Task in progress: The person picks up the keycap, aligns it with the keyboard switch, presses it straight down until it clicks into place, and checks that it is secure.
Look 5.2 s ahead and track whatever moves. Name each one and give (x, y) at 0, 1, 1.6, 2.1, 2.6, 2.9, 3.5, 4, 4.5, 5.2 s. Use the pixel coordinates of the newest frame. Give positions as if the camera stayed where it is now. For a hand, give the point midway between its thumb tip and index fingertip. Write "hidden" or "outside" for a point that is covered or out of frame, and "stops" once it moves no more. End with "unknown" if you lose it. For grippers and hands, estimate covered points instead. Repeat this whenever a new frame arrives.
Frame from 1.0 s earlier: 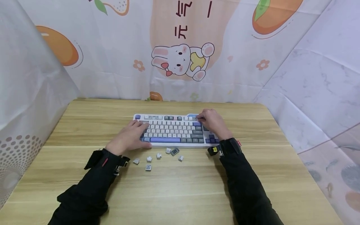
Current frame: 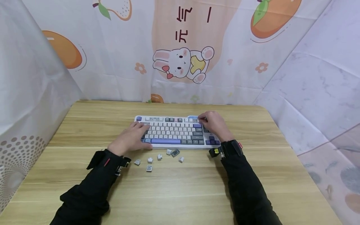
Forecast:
right hand: (202, 121) (186, 125) (169, 148) (162, 160) (163, 162) (162, 161) (164, 161) (161, 160) (162, 162) (161, 164)

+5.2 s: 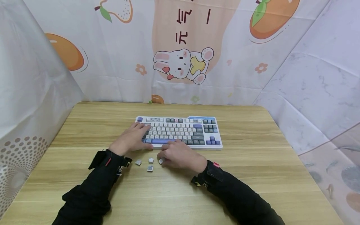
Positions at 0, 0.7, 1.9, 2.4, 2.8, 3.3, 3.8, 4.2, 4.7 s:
small white keycap: (161, 161) (162, 159) (162, 161) (166, 155) (169, 150) (173, 144) (190, 126) (196, 121) (196, 121)
right hand: (162, 164) (164, 161) (162, 164) (162, 164) (163, 164) (174, 147) (192, 128) (199, 122) (199, 121)

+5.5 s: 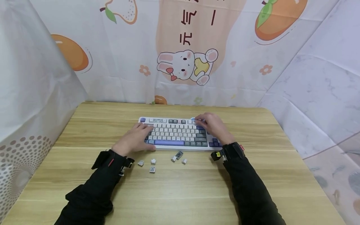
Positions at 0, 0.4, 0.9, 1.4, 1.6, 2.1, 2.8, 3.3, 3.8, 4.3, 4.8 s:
left hand: (157, 138) (157, 138) (157, 137) (157, 138) (157, 138) (157, 138) (164, 133) unknown
right hand: (198, 122) (198, 123) (196, 126) (199, 124) (200, 122) (201, 123) (201, 123) (201, 122) (201, 122) (208, 131) (207, 136)

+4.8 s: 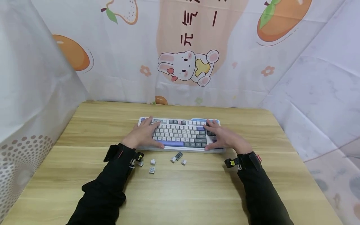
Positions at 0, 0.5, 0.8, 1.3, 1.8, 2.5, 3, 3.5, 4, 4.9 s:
wide gray keycap: (179, 156) (179, 156) (179, 156) (182, 157) (181, 158) (175, 155) (175, 149) (174, 147) (167, 142) (149, 129)
small white keycap: (173, 160) (173, 160) (173, 160) hidden hidden (167, 166) stops

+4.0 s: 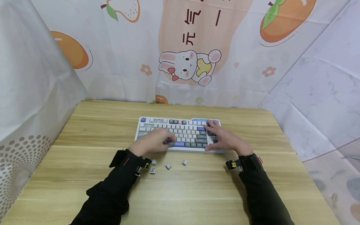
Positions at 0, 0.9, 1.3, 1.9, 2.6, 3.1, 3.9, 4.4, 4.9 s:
wide gray keycap: (168, 142) (149, 129) (141, 127) (142, 130) (140, 132) (140, 133) stops
left hand: (175, 146) (158, 133) (150, 131) (148, 134) (144, 134) (140, 136) (145, 134) stops

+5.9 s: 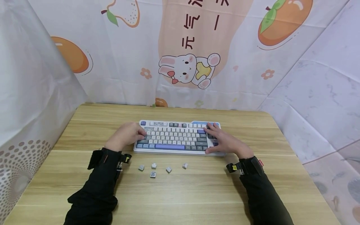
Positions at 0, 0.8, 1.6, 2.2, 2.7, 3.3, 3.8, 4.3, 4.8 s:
left hand: (147, 137) (146, 137) (145, 137) (144, 137) (144, 138) (147, 138) (148, 140) (168, 141) (192, 162)

